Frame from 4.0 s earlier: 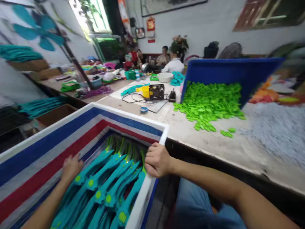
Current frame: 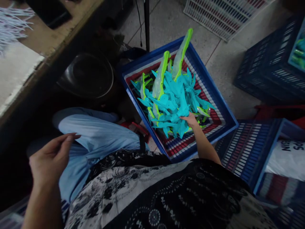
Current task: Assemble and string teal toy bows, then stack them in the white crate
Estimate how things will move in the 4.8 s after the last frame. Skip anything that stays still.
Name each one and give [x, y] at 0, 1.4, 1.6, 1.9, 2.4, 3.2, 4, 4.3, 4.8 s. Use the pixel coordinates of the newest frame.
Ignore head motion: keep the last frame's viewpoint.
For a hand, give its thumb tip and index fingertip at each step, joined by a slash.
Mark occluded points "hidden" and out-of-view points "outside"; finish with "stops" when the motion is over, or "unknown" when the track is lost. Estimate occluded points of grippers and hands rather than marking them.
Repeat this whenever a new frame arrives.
teal toy bow with green tips: hidden hidden hidden [185, 119] outside [37, 152] [47, 161] [46, 157] [49, 156]
teal toy bow with green tips: hidden [61, 158] [66, 154] [67, 158] [85, 152] [90, 149] [98, 155] stops
teal toy bow with green tips: hidden [84, 150] [85, 150] [78, 161] [83, 174] stops
left hand: [71, 137]/[70, 133] [57, 162]/[43, 154] [89, 161]/[80, 155] [79, 180]/[76, 165] [74, 152]/[75, 141] [44, 149]/[22, 140] [60, 156]/[51, 147] [50, 155]/[38, 149] [59, 161]/[38, 155]
right hand: [179, 118]/[181, 113] [162, 126]/[164, 124] unknown

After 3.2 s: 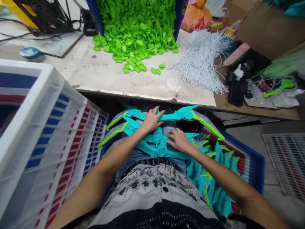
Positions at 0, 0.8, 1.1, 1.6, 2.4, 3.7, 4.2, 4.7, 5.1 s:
teal toy bow with green tips: [160, 117] [150, 120] [153, 119] [158, 123] [161, 120] [160, 119] [164, 118] stops
teal toy bow with green tips: [156, 137] [153, 143] stops
small green plastic cap: [158, 72] [158, 72] [164, 74] [171, 87] [161, 119] [161, 117] hidden hidden hidden
small green plastic cap: [153, 71] [153, 71] [153, 71] [153, 71] [153, 71] [154, 69] [177, 93] [168, 113] [162, 122]
left hand: [163, 120]/[166, 109] [157, 127]/[159, 119] [157, 122]/[155, 113] [157, 130]/[156, 117] [164, 114]/[163, 116] [157, 126]/[161, 112] [164, 122]/[164, 121] [167, 118]/[164, 119] [164, 119]/[164, 119]
right hand: [166, 139]/[167, 135] [158, 71]/[158, 69] [166, 74]/[164, 78] [174, 90]/[172, 87] [162, 122]/[159, 120] [155, 70]/[153, 71] [178, 95]/[178, 99] [169, 115]/[168, 111] [164, 126]/[162, 122]

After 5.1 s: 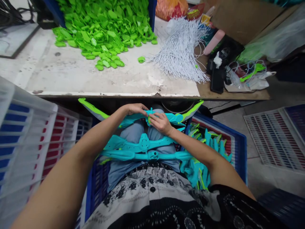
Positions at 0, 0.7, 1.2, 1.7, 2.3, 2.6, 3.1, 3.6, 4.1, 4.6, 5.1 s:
teal toy bow with green tips: [150, 117] [149, 116] [143, 115] [142, 116] [145, 116] [144, 116] [145, 116] [146, 115] [147, 116] [146, 116] [144, 111]
small green plastic cap: hidden hidden [143, 115] [142, 115] [146, 115] [144, 115] [145, 115] [146, 114] [147, 114] [146, 114] [144, 107]
white bow string: hidden hidden hidden [196, 70] [203, 117] [204, 112] [202, 113] [201, 113] [205, 113] [205, 111] [190, 117]
left hand: [149, 116]/[149, 116] [148, 120]/[148, 114] [142, 122]/[149, 116] [142, 124]/[148, 115] [173, 124]/[172, 121] [187, 123]/[187, 123] [192, 125]/[194, 127] [193, 126]/[194, 128] [197, 128]/[195, 129] [198, 129]/[196, 130] [177, 120]/[174, 123]
right hand: [151, 123]/[148, 120] [150, 121]/[151, 112] [196, 71]/[196, 71] [198, 71]/[199, 67] [207, 140]/[207, 140] [203, 125]/[201, 126] [200, 124]/[199, 125] [200, 125]/[199, 126] [198, 126]/[197, 126] [198, 127]/[197, 126] [199, 128]/[202, 120]

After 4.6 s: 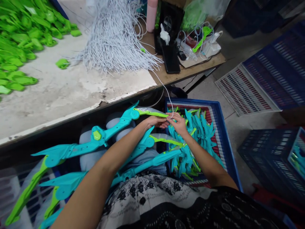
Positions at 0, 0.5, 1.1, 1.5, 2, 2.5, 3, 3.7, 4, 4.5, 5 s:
teal toy bow with green tips: [98, 137] [82, 138] [84, 135] [110, 134] [102, 136] [91, 140] [94, 142] [88, 146] [85, 152] [90, 155] [87, 153]
small green plastic cap: [97, 135] [80, 133] [83, 133] [109, 133] [98, 129] hidden hidden hidden hidden hidden hidden
white bow string: [169, 99] [150, 116] [144, 133] [80, 157] [123, 175] [61, 192] [60, 164] [69, 158] [65, 166] [58, 177] [76, 166]
left hand: [169, 120]/[168, 122] [136, 127]/[135, 130] [134, 138]/[133, 140] outside [94, 186]/[99, 175] outside outside outside outside outside outside
right hand: [168, 119]/[167, 118] [170, 119]/[169, 110] [140, 119]/[136, 109] [154, 117]/[149, 109] [106, 144]/[94, 144] [98, 141]/[83, 135] [99, 144]/[87, 139] [100, 144]/[88, 140] [80, 148]/[72, 143] outside outside

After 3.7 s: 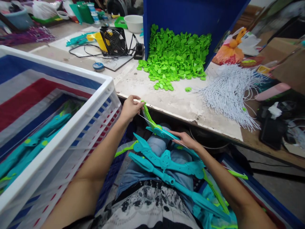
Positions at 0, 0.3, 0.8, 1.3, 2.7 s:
teal toy bow with green tips: [171, 136] [170, 138] [173, 143] [175, 140] [175, 144]
white bow string: [168, 135] [167, 138] [162, 140] [179, 144] [190, 147]
left hand: [145, 103]/[143, 101] [143, 107]/[140, 107] [139, 114]/[137, 113] [141, 110]/[144, 111] [138, 110]/[139, 108]
right hand: [172, 140]/[167, 131] [168, 133]/[165, 127] [138, 113]/[139, 115] [153, 90]/[153, 94] [138, 107]/[137, 109]

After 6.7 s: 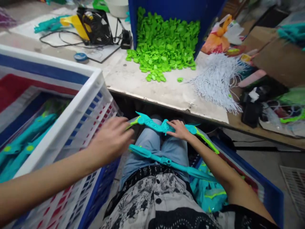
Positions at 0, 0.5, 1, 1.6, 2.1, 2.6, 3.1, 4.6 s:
teal toy bow with green tips: [165, 127] [167, 126] [167, 126] [167, 126] [167, 126] [168, 127] [168, 126] [170, 130]
teal toy bow with green tips: [166, 162] [166, 160] [161, 159] [163, 153] [166, 154] stops
small green plastic cap: hidden hidden hidden [183, 95] [183, 102] [170, 127] [169, 126] hidden
small green plastic cap: [180, 80] [180, 80] [179, 80] [179, 88] [179, 88] [179, 88] [179, 88] [175, 122]
left hand: [134, 141]/[135, 135] [158, 162]/[157, 156] [149, 163]/[153, 155] [155, 155]/[157, 151] [169, 138]/[168, 134] [172, 122]/[170, 124] [173, 126]/[168, 125] [175, 125]/[171, 128]
right hand: [167, 132]/[166, 122] [179, 78]/[179, 78] [175, 80]/[178, 79] [179, 92]/[182, 91] [184, 103]/[181, 101] [170, 130]/[167, 128] [166, 129]/[169, 121] [175, 124]/[174, 118]

